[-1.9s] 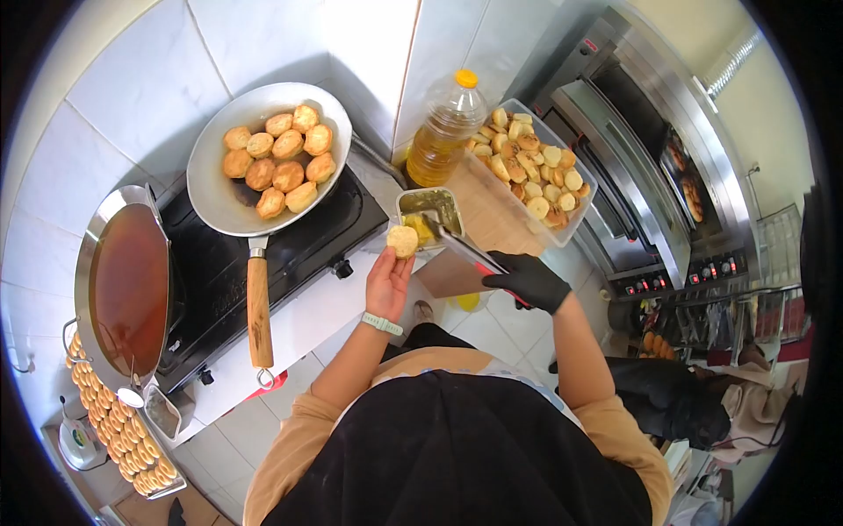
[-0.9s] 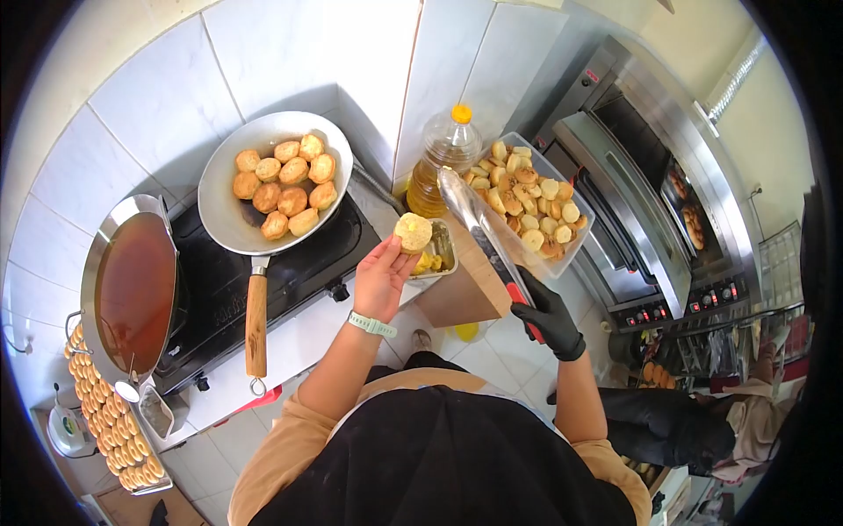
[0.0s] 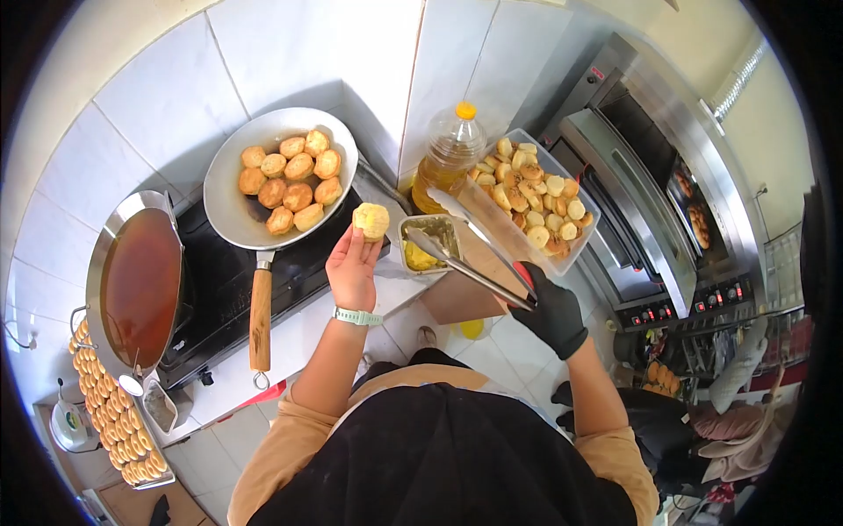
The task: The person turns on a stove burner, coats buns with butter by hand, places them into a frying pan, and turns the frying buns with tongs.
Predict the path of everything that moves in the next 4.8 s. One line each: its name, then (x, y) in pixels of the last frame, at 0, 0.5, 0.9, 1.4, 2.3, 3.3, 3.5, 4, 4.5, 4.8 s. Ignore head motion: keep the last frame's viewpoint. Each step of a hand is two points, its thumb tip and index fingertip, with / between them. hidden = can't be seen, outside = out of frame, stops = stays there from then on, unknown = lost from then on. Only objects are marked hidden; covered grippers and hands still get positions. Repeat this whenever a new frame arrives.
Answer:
metal tongs with red grips: (477, 256) (468, 263) (439, 261) (463, 258) (472, 252) (469, 280) (472, 277) (472, 267) (438, 270) (438, 265)
small round buttered bun: (370, 221) (408, 251) (470, 269) (387, 247) (386, 240) (382, 242) (372, 235) (391, 230) (378, 228) (378, 229)
left hand: (357, 231)/(363, 219) (390, 262)/(401, 249) (451, 275)/(462, 259) (374, 259)/(380, 249) (377, 254)/(380, 242) (374, 254)/(378, 244) (361, 249)/(367, 237) (371, 239)/(387, 218) (360, 235)/(378, 222) (357, 236)/(375, 222)
right hand: (512, 309)/(521, 263) (482, 310)/(493, 284) (460, 321)/(472, 287) (492, 287)/(475, 252) (484, 272)/(487, 267) (487, 294)/(468, 282) (501, 303)/(480, 287) (508, 313)/(481, 281) (481, 331)/(477, 276) (479, 327)/(473, 267)

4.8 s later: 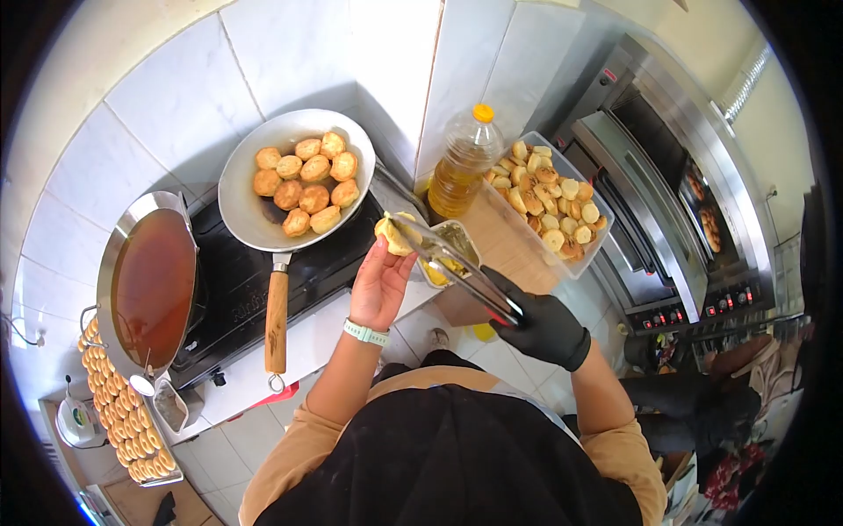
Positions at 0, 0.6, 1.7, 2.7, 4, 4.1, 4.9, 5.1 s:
metal tongs with red grips: (458, 270) (452, 288) (412, 325) (492, 306) (498, 260) (484, 273) (538, 237) (525, 249)
small round buttered bun: (398, 233) (381, 224) (335, 255) (397, 251) (429, 253) (426, 251) hidden hidden
left hand: (377, 239)/(395, 225) (361, 234)/(377, 220) (308, 267)/(330, 249) (382, 268)/(392, 244) (414, 266)/(422, 250) (408, 267)/(418, 251) (259, 212)/(261, 213) (266, 212)/(264, 215)
right hand: (498, 331)/(493, 271) (500, 343)/(494, 289) (462, 389)/(451, 323) (553, 343)/(544, 315) (549, 307)/(551, 289) (542, 313)/(542, 296) (548, 300)/(563, 252) (528, 306)/(541, 248)

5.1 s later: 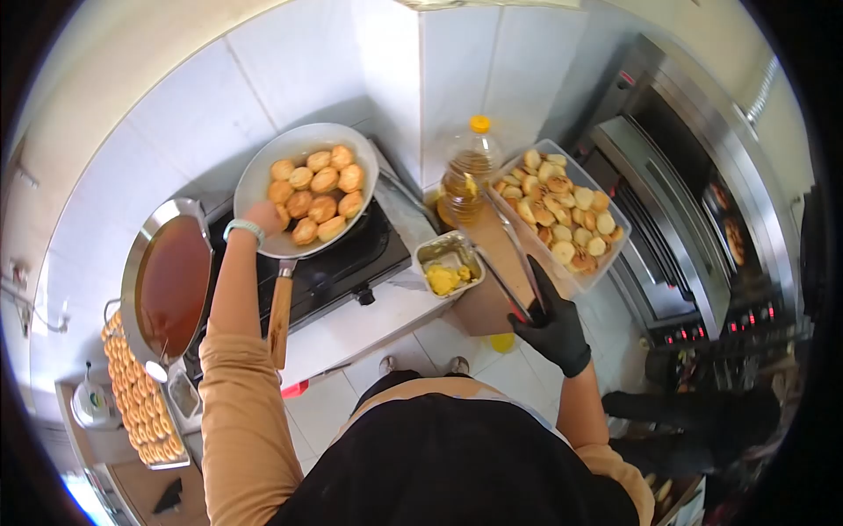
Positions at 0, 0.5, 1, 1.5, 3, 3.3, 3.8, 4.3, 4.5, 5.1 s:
metal tongs with red grips: (514, 263) (481, 289) (478, 313) (404, 242) (311, 177) (317, 186) (298, 207) (321, 185) (411, 263) (450, 465)
left hand: (278, 221)/(276, 223) (301, 220)/(301, 222) (418, 302)/(419, 298) (398, 321)/(395, 338) (277, 388)/(287, 398) (281, 389)/(292, 398) (285, 389)/(295, 401) (345, 355)/(348, 349) (361, 312)/(368, 315) (362, 292)/(363, 294)
right hand: (515, 322)/(531, 262) (512, 351)/(518, 290) (499, 354)/(508, 303) (467, 286)/(462, 226) (351, 193)/(352, 174) (358, 195)/(342, 165) (346, 207)/(320, 188) (379, 244)/(379, 185) (426, 335)/(455, 288) (412, 486)/(445, 483)

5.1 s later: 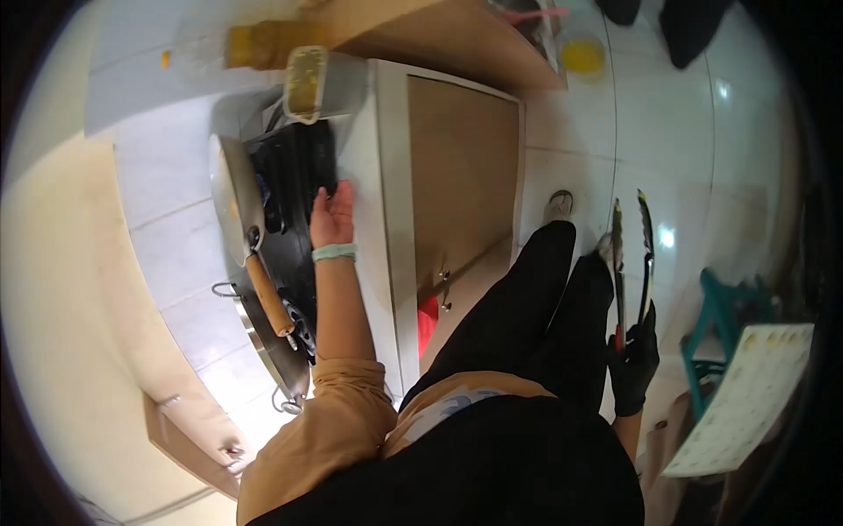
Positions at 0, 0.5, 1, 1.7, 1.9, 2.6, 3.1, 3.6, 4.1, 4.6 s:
metal tongs with red grips: (632, 270) (619, 304) (618, 306) (648, 283) (616, 217) (322, 31) (324, 25) (329, 12) stops
left hand: (321, 190)/(331, 189) (317, 186)/(327, 179) (318, 185)/(328, 179) (328, 225)/(351, 218) (350, 271)/(364, 265) (340, 311)/(360, 305) (353, 308)/(368, 301) (271, 218)/(280, 210) (262, 232)/(260, 222) outside
right hand: (609, 344)/(653, 304) (597, 364)/(633, 332) (599, 367)/(633, 333) (629, 352)/(671, 314) (616, 323)/(682, 257) (323, 54)/outside (333, 27)/outside (368, 138)/(359, 116) (300, 421)/(276, 395) (394, 518)/(393, 493)

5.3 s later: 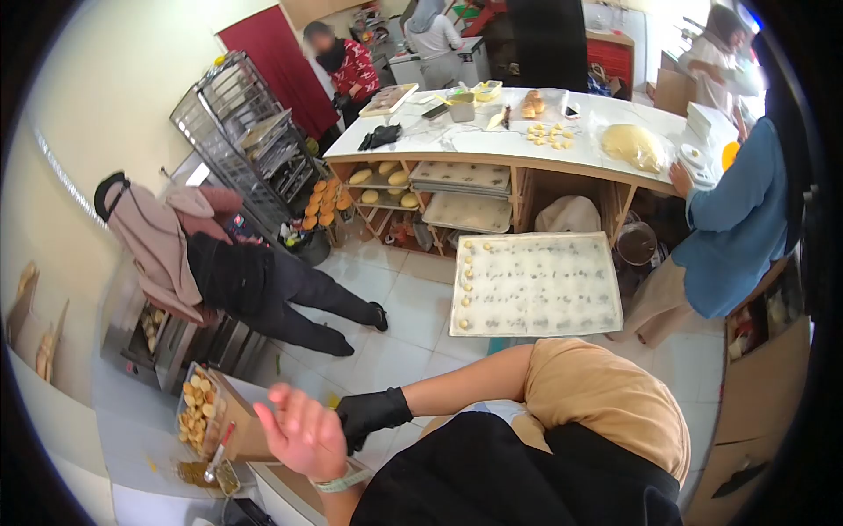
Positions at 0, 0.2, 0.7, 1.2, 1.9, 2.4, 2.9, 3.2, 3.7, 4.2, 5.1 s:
metal tongs with red grips: (220, 451) (220, 451) (220, 451) (220, 451) (220, 451) (220, 451) (221, 453) (226, 454) (226, 436) (200, 524) outside
left hand: (250, 412)/(271, 393) (218, 372)/(230, 366) (269, 296)/(283, 292) (389, 406)/(404, 405) (434, 498)/(450, 494) outside/(483, 520) outside outside (427, 497)/(438, 497) (437, 498)/(443, 499) (450, 490)/(457, 491)
right hand: (335, 439)/(332, 442) (339, 383)/(326, 363) (401, 373)/(382, 358) (432, 304)/(417, 286) (402, 340)/(384, 333) (316, 451)/(320, 447) (232, 450)/(214, 434) (229, 452)/(215, 439) (227, 428)/(224, 427) (185, 510)/(178, 509) outside

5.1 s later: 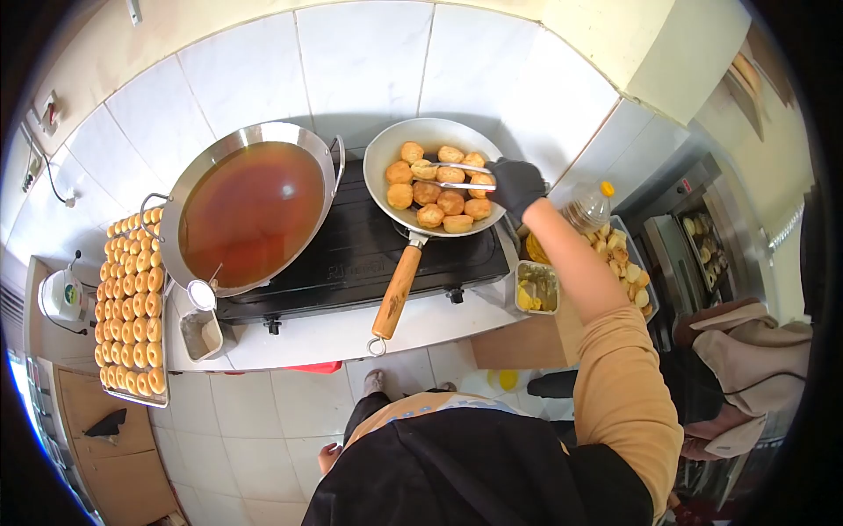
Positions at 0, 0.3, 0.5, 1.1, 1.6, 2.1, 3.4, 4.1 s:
metal tongs with red grips: (456, 175) (469, 166) (477, 164) (483, 196) (497, 189) (504, 191) (464, 191) (483, 201)
right hand: (494, 191)/(493, 169) (493, 193)/(499, 177) (503, 194)/(510, 169) (514, 210)/(518, 200) (524, 215)/(527, 191) (524, 214)/(530, 196) (492, 204)/(489, 181) (501, 216)/(496, 190)

